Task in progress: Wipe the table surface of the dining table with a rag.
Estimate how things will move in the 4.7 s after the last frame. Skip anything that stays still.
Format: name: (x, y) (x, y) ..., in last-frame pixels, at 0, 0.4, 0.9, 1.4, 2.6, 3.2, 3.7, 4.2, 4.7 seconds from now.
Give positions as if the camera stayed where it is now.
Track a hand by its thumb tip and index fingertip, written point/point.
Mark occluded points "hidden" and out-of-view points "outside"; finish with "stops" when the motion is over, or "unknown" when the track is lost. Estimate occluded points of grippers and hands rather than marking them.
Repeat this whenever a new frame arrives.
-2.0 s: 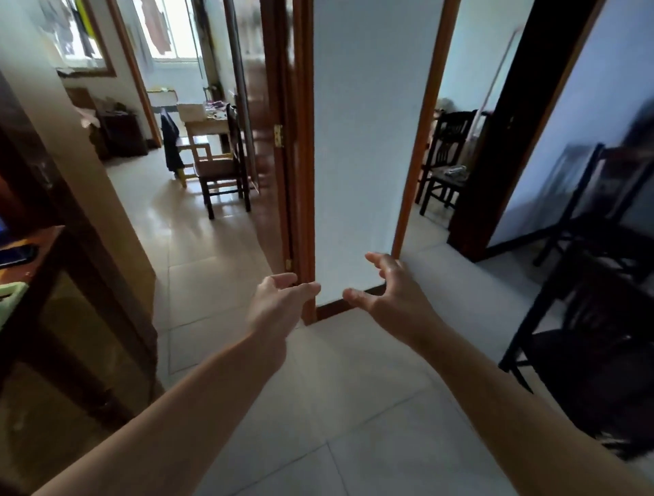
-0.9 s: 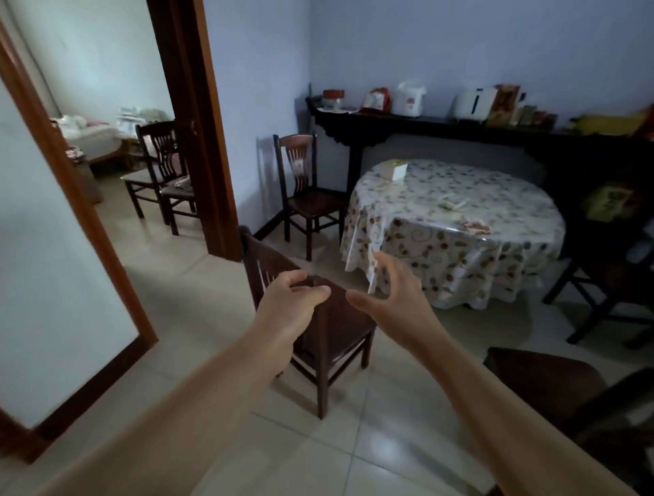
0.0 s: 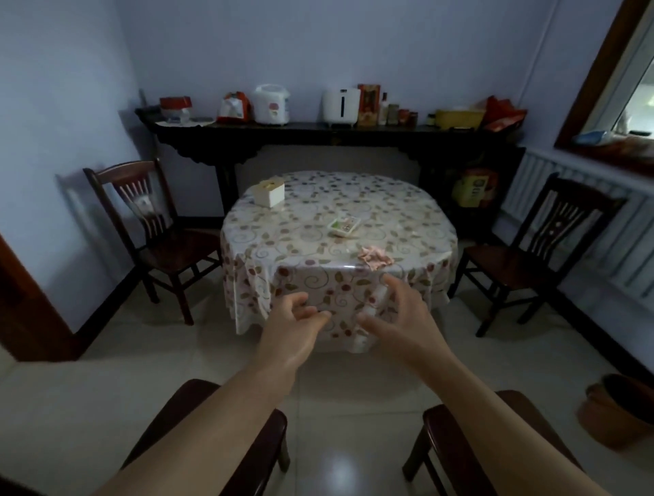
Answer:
pink patterned rag: (375, 257) (375, 257) (375, 257) (370, 254) (363, 247) (355, 255) (364, 261) (361, 237) (356, 251)
left hand: (329, 306)/(310, 287) (359, 231)/(345, 225) (357, 213)/(351, 211) (354, 234)/(351, 231) (330, 246)/(332, 240) (328, 248)/(332, 244) (327, 249)/(331, 244) (335, 244)/(338, 236) (331, 247)/(333, 241)
right hand: (354, 312)/(382, 269) (380, 235)/(393, 212) (378, 224)/(383, 213) (373, 247)/(371, 238) (354, 241)/(349, 235) (354, 249)/(346, 241) (360, 249)/(352, 246) (362, 235)/(359, 224) (355, 240)/(354, 240)

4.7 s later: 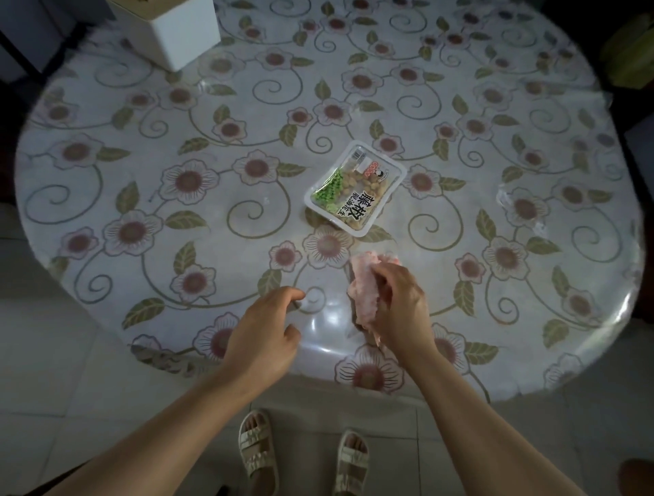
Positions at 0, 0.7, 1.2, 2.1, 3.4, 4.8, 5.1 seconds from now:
pink patterned rag: (371, 289) (420, 248) (388, 277) (398, 279) (275, 190) (264, 139) (322, 123)
left hand: (292, 317)/(303, 284) (297, 317)/(309, 292) (284, 317)/(299, 288) (247, 296)/(267, 274) (186, 231)/(195, 199) (234, 124)/(250, 111) (263, 134)/(277, 108)
right hand: (371, 287)/(372, 272) (445, 253)/(432, 238) (376, 272)/(374, 231) (395, 274)/(383, 245) (276, 193)/(266, 159) (244, 142)/(253, 107) (307, 118)/(307, 106)

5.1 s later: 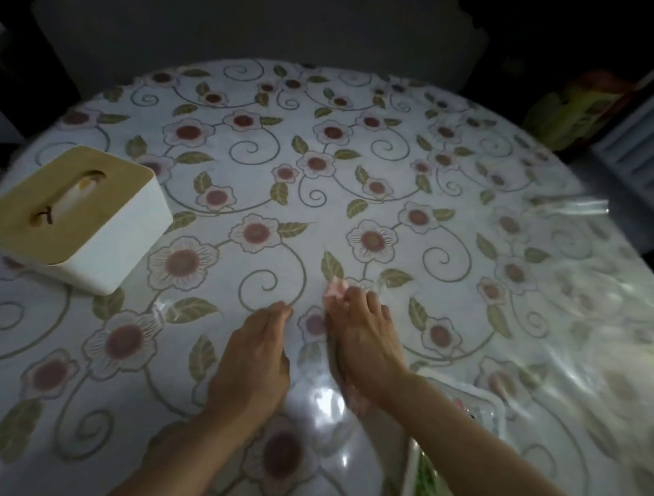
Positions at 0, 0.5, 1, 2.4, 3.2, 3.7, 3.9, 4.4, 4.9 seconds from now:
pink patterned rag: (354, 329) (418, 242) (406, 245) (478, 237) (342, 260) (310, 224) (331, 288) (395, 322) (472, 360)
left hand: (272, 364)/(284, 317) (293, 305)/(299, 272) (292, 304)/(304, 270) (324, 252)/(326, 232) (291, 254)/(303, 218) (265, 273)/(258, 223) (259, 281)/(264, 241) (289, 337)/(297, 289) (316, 367)/(324, 319)
right hand: (332, 327)/(326, 305) (398, 255)/(403, 224) (416, 260)/(392, 250) (472, 247)/(464, 216) (343, 292)/(319, 261) (314, 238)/(287, 211) (343, 295)/(313, 290) (402, 337)/(371, 325) (477, 374)/(444, 347)

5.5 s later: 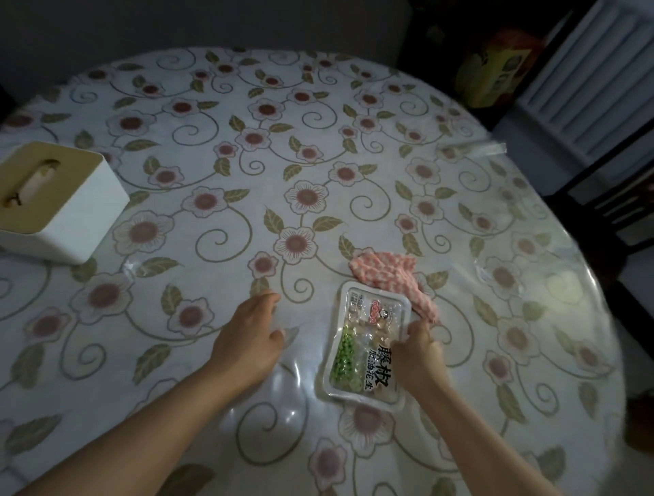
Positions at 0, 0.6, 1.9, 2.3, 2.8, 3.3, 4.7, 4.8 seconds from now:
pink patterned rag: (393, 277) (393, 277) (393, 277) (393, 277) (393, 277) (382, 274) (164, 220) (130, 232)
plastic snack tray with printed label: (367, 345) (331, 207) (321, 202) stops
white tissue box with wooden lid: (51, 201) (51, 201) (46, 196) (111, 180) (249, 195) (258, 200) stops
left hand: (281, 320)/(276, 286) (244, 262)/(237, 232) (40, 236)/(33, 193) (138, 206)/(117, 169) (283, 223)/(269, 199) (284, 274)/(277, 239) (37, 309)/(48, 290) (28, 309)/(49, 289)
right hand: (402, 345)/(402, 339) (360, 197)/(358, 187) (160, 211)/(171, 188) (216, 200)/(233, 176) (320, 208)/(328, 185) (372, 274)/(358, 258) (168, 220)/(169, 221) (125, 229)/(142, 212)

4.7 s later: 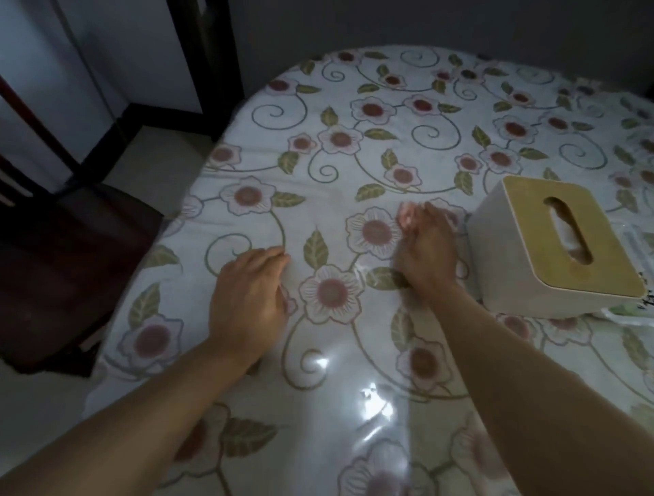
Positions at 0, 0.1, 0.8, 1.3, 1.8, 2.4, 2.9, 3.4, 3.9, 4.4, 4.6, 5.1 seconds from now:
pink patterned rag: (420, 230) (385, 233) (345, 290) outside outside (372, 320) (363, 276) (337, 251) (374, 291) (402, 315) (421, 310) (423, 267)
left hand: (274, 285)/(278, 263) (268, 282)/(279, 263) (264, 268)/(281, 255) (272, 279)/(286, 268) (266, 316)/(282, 301) (345, 323)/(352, 306) (354, 246)/(369, 259) (289, 178)/(312, 185) (264, 195)/(272, 191) (392, 297)/(404, 284) (425, 294)/(420, 279) (271, 286)/(282, 251)
right hand: (408, 227)/(397, 227) (370, 225)/(374, 208) (354, 314)/(330, 275) (409, 341)/(370, 316) outside (384, 355)/(369, 308) (360, 273)/(387, 257) (487, 273)/(505, 245) (408, 287)/(397, 287) (440, 278)/(462, 252) (411, 305)/(402, 270) (411, 266)/(412, 232)

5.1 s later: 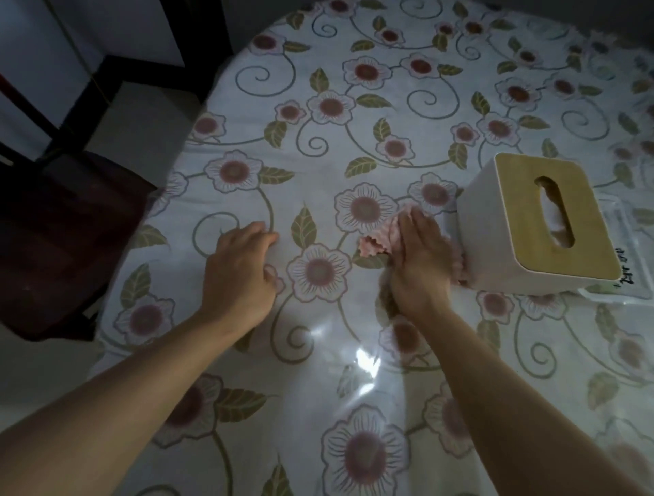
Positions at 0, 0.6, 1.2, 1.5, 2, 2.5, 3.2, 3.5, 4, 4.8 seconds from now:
pink patterned rag: (411, 245) (367, 313) (346, 222) (405, 144) (384, 123) (312, 109) (220, 268) (303, 217) (401, 252) (365, 446)
left hand: (261, 265)/(271, 231) (268, 260)/(282, 228) (284, 186)/(292, 165) (276, 173)/(282, 155) (269, 163)/(270, 130) (197, 188)/(201, 158) (162, 244)/(153, 188) (201, 265)/(202, 221) (257, 306)/(261, 258) (264, 403)/(277, 344)
right hand: (400, 244)/(403, 209) (349, 322)/(351, 281) (326, 228)/(326, 197) (377, 129)/(404, 111) (361, 110)/(382, 89) (290, 105)/(300, 77) (185, 299)/(173, 266) (294, 225)/(293, 188) (403, 263)/(391, 223) (370, 449)/(333, 411)

